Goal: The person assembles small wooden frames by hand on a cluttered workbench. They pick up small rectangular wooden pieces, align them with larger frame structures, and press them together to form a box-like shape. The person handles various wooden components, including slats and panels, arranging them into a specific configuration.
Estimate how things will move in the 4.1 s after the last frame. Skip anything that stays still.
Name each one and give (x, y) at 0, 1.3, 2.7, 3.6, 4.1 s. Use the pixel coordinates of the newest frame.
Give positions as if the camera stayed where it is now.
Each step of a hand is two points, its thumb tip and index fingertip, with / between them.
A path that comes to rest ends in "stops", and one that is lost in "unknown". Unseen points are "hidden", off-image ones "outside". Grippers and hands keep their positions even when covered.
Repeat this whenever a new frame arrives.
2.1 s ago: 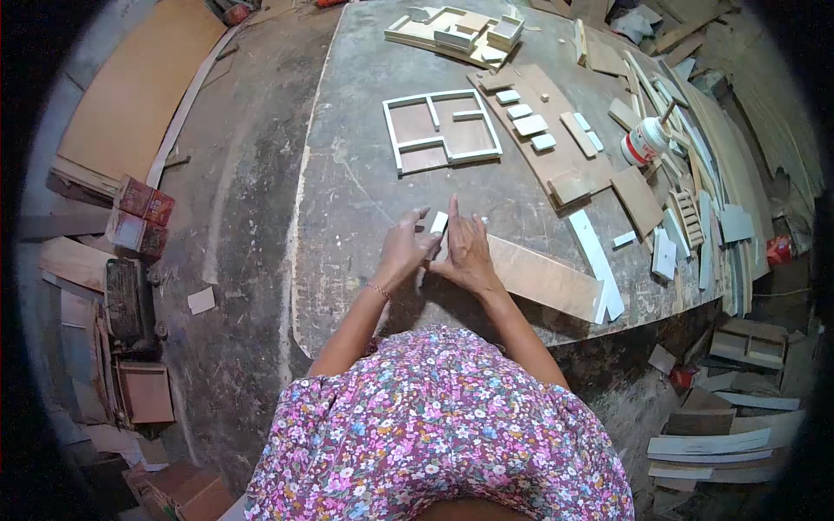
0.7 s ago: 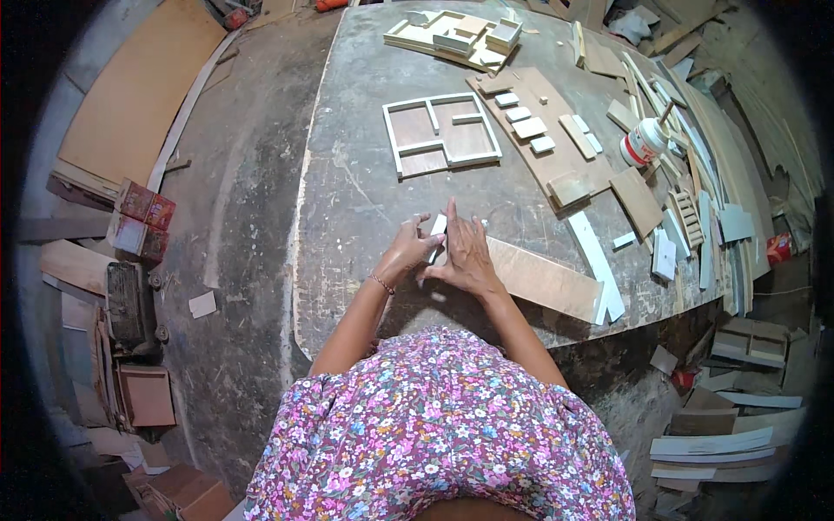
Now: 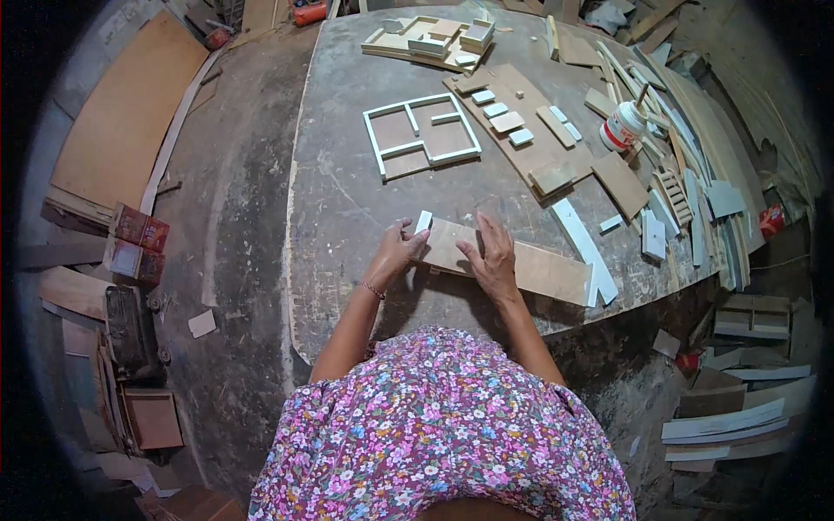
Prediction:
left hand: (427, 231)/(412, 222) (564, 265)/(565, 273) (612, 238)/(608, 246) (601, 219)/(602, 219) (602, 210)/(597, 215)
right hand: (457, 245)/(479, 215) (588, 284)/(586, 282) (605, 250)/(605, 226) (616, 221)/(612, 215) (611, 214)/(606, 206)

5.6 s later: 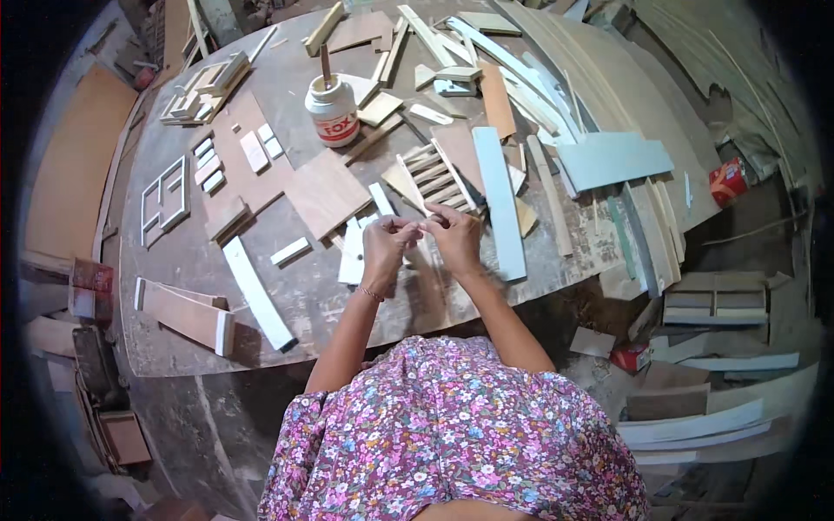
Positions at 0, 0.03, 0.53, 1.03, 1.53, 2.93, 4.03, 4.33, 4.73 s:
small square plywood piece: hidden hidden hidden hidden (510, 154) (461, 120) (412, 174) (364, 193) (328, 223)
left hand: (413, 222)/(412, 229) (417, 219)/(416, 228) (452, 184)/(451, 190) (470, 165)/(469, 160) (496, 158)/(490, 156) (466, 123)/(454, 116) (382, 190)/(385, 187) (343, 220)/(354, 218) (310, 247)/(315, 242)
right hand: (426, 223)/(427, 206) (430, 221)/(431, 205) (466, 182)/(462, 171) (490, 165)/(488, 145) (519, 145)/(524, 141) (500, 119)/(509, 117) (430, 207)/(448, 125) (413, 197)/(416, 155) (355, 220)/(360, 190)

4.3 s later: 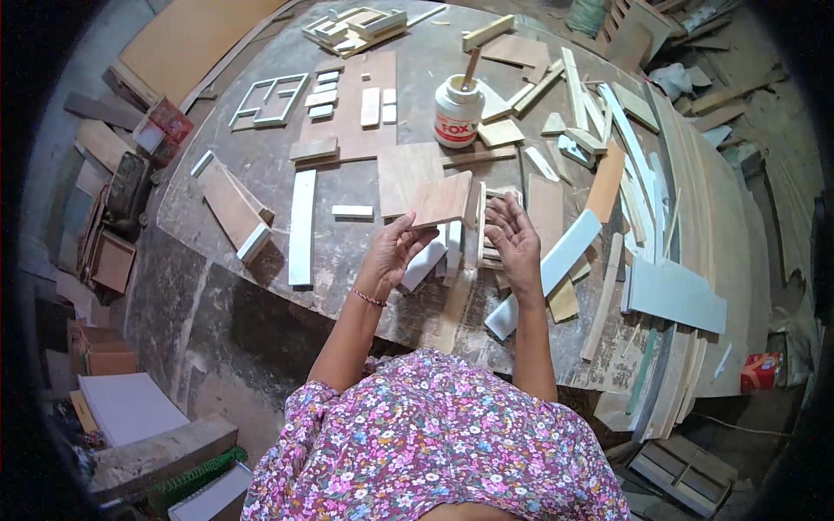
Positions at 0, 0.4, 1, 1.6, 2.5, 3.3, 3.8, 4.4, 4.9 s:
small square plywood piece: (443, 201) (397, 208) (319, 179) (285, 156) (282, 145) (289, 158) (284, 156) (292, 134) (358, 128)
left hand: (411, 213)/(422, 217) (369, 219)/(377, 216) (282, 191)/(289, 190) (272, 164)/(276, 162) (272, 154)/(271, 148) (274, 152)/(269, 151) (284, 161)/(287, 161) (284, 140)/(290, 130) (330, 146)/(331, 136)
right hand: (483, 230)/(507, 194) (421, 219)/(441, 196) (330, 188)/(352, 178) (294, 168)/(311, 158) (284, 166)/(296, 153) (286, 177)/(288, 174) (278, 182)/(281, 149) (287, 161)/(298, 106) (341, 145)/(380, 114)

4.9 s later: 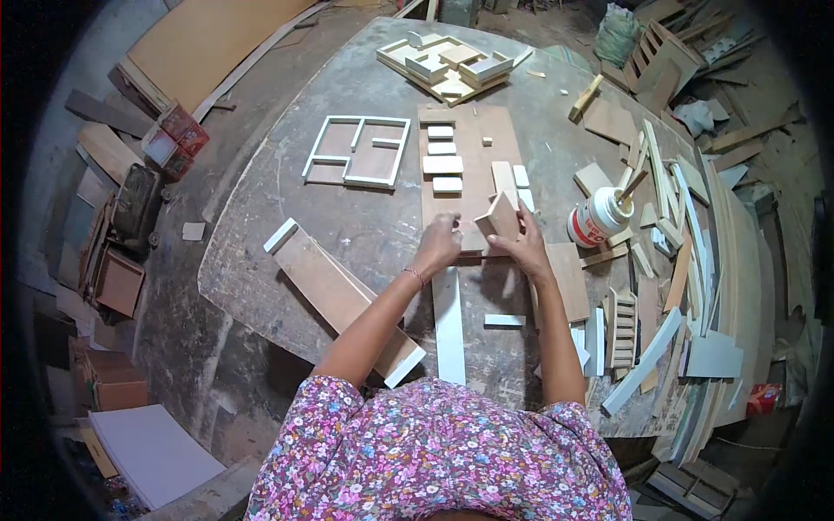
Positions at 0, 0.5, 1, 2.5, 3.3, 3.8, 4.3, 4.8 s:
small square plywood piece: (499, 219) (510, 224) (507, 220) (479, 139) stops
left hand: (458, 231)/(454, 216) (457, 245)/(464, 230) (450, 243)/(460, 224) (418, 260)/(424, 233) stops
right hand: (486, 241)/(518, 201) (496, 232)/(529, 213) (495, 228)/(529, 212) (474, 172)/(492, 124) (480, 167)/(492, 119) stops

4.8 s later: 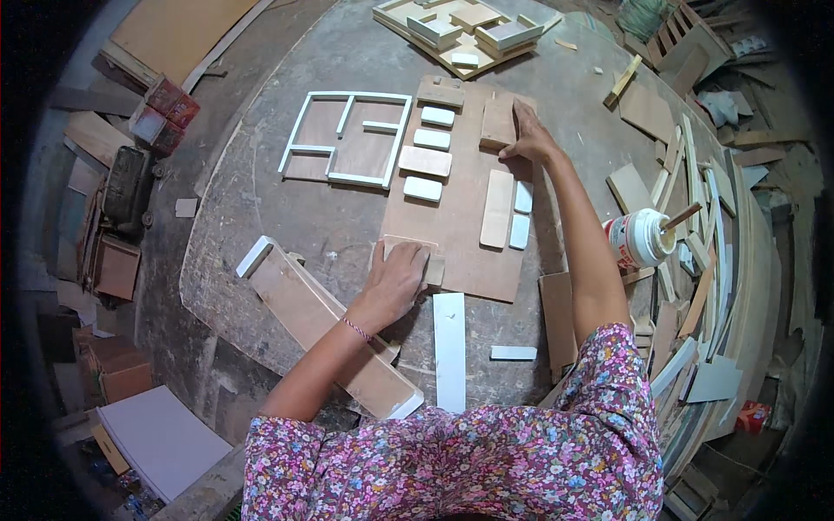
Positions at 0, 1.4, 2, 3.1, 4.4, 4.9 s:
left hand: (419, 284)/(424, 248) (450, 283)/(449, 256) (494, 323)/(486, 319) (553, 364)/(555, 361) (545, 375)/(547, 365) (542, 386)/(539, 374)
right hand: (500, 158)/(513, 99) (529, 179)/(550, 159) (531, 280)/(541, 260) (562, 384)/(565, 377) (566, 394)/(568, 391) (558, 394)/(555, 391)

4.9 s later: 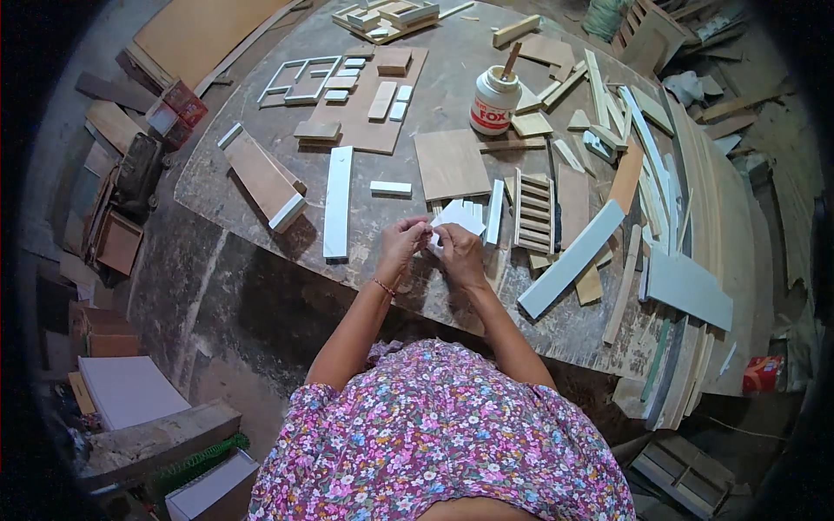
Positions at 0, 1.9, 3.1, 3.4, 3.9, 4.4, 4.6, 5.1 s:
white square block with a hole: (452, 227) (449, 227) (392, 209) (382, 216) stops
bunch of short white strips: (472, 212) (472, 212) (452, 217) (459, 216) (462, 215) (458, 225) (454, 225) (399, 217)
left hand: (423, 223)/(425, 220) (436, 239)/(429, 225) (404, 227)/(397, 209) (449, 236)/(442, 207) (453, 230)/(443, 221) (457, 226)/(443, 220) (452, 229)/(439, 221) (415, 223)/(405, 214)
right hand: (440, 230)/(439, 232) (476, 229)/(487, 218) (448, 229)/(465, 210) (458, 225)/(475, 208) (458, 219)/(477, 207) (464, 224)/(478, 212) (463, 227)/(477, 215) (422, 212)/(422, 199)

